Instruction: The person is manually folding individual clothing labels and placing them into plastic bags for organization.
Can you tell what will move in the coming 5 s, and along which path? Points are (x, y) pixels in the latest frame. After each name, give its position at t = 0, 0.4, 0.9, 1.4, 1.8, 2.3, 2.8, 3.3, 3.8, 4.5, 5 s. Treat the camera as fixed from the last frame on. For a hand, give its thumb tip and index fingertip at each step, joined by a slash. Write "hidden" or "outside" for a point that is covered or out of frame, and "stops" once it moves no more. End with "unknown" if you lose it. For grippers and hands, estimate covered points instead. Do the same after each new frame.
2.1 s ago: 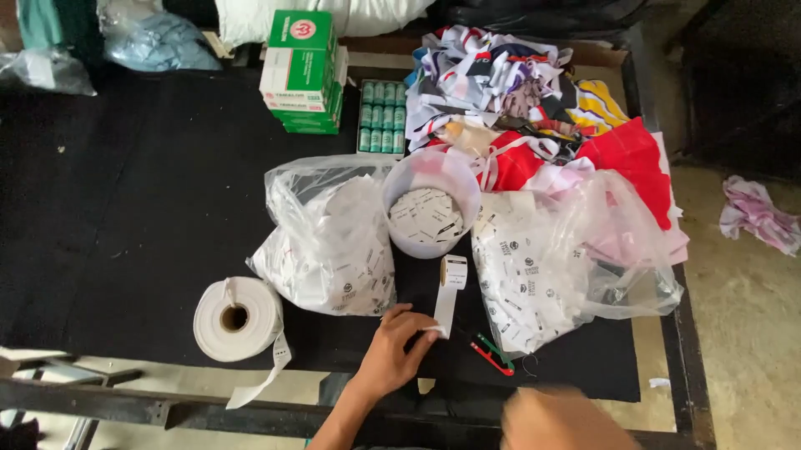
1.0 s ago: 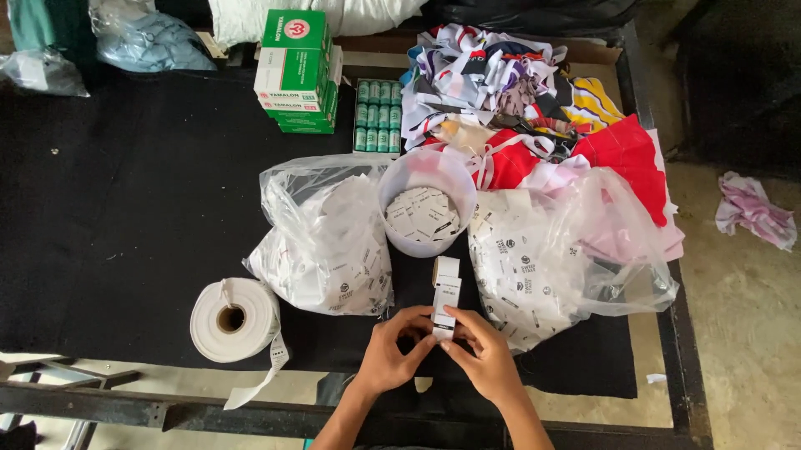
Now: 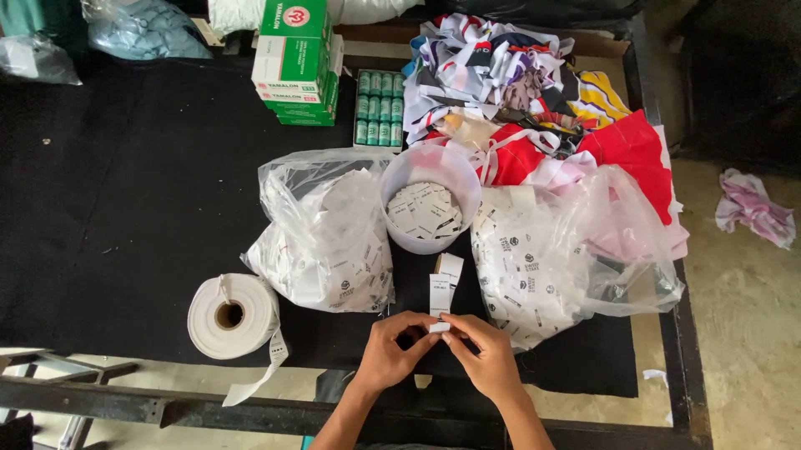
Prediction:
right hand: (445, 338)/(440, 316) (444, 337)/(438, 319) (444, 334)/(439, 325) (444, 334)/(441, 326) (445, 333)/(442, 327) (445, 334)/(442, 327) (444, 334)/(441, 326) (445, 334)/(441, 325) (445, 335)/(442, 326) (447, 338)/(443, 332) (445, 342)/(442, 338)

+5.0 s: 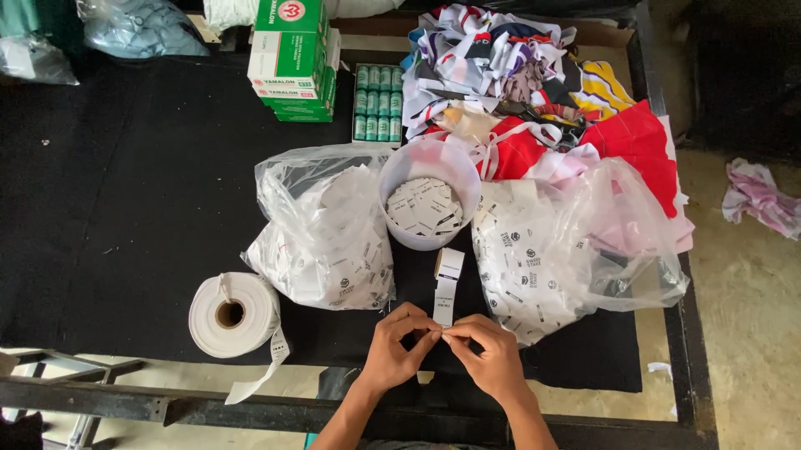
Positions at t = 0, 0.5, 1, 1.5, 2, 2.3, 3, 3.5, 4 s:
right hand: (446, 338)/(443, 334) (445, 339)/(442, 337) (444, 339)/(441, 338) (445, 337)/(445, 339) (445, 336)/(443, 335) (443, 336)/(441, 329) (445, 339)/(438, 317) (468, 339)/(466, 318) (486, 343)/(487, 324)

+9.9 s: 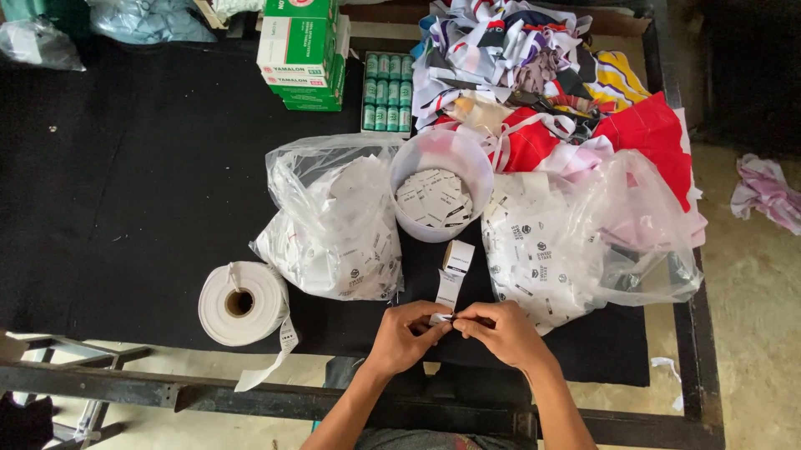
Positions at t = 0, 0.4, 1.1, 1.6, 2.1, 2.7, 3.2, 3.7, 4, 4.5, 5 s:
red-handled thread snips: (462, 318) (463, 318) (466, 318) (464, 318) (463, 316) (464, 317) (464, 317) (465, 317) (466, 318) (473, 323) (486, 327)
right hand: (454, 324)/(452, 327) (453, 324)/(451, 326) (454, 323)/(461, 323) (453, 323)/(463, 324) (451, 322)/(461, 324) (449, 322)/(460, 322) (446, 322)/(472, 320) (445, 322)/(473, 320) (445, 322)/(471, 321) (454, 332)/(466, 326) (472, 334)/(476, 310)

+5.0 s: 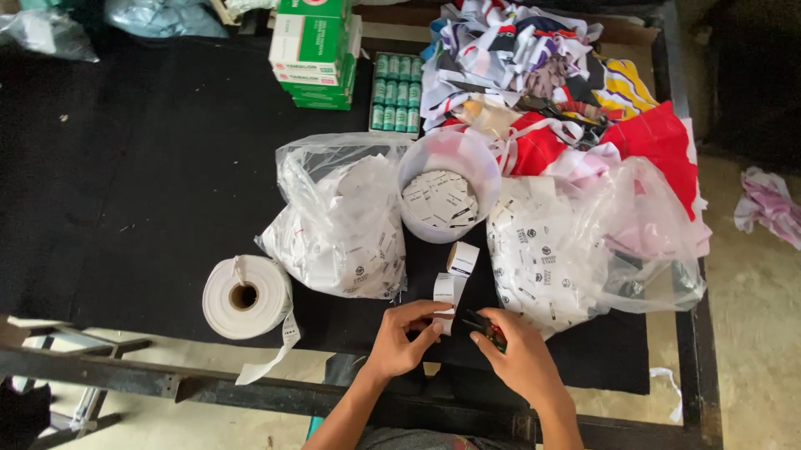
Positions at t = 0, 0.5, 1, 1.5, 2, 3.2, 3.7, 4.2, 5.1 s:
folded white printed label strip: (444, 304) (448, 299) (444, 294) (437, 324) (427, 336) (419, 314) stops
red-handled thread snips: (487, 329) (486, 330) (486, 316) (475, 335) (466, 337) (465, 325) stops
left hand: (442, 321)/(453, 306) (448, 327)/(459, 304) (445, 346)/(459, 300) (433, 327)/(432, 295) (446, 334)/(443, 335) (435, 313)/(440, 316) (435, 314)/(439, 322) stops
right hand: (472, 335)/(477, 312) (458, 323)/(459, 329) (457, 313)/(453, 315) (452, 333)/(457, 336) (451, 339)/(447, 322) (449, 328)/(446, 313) stops

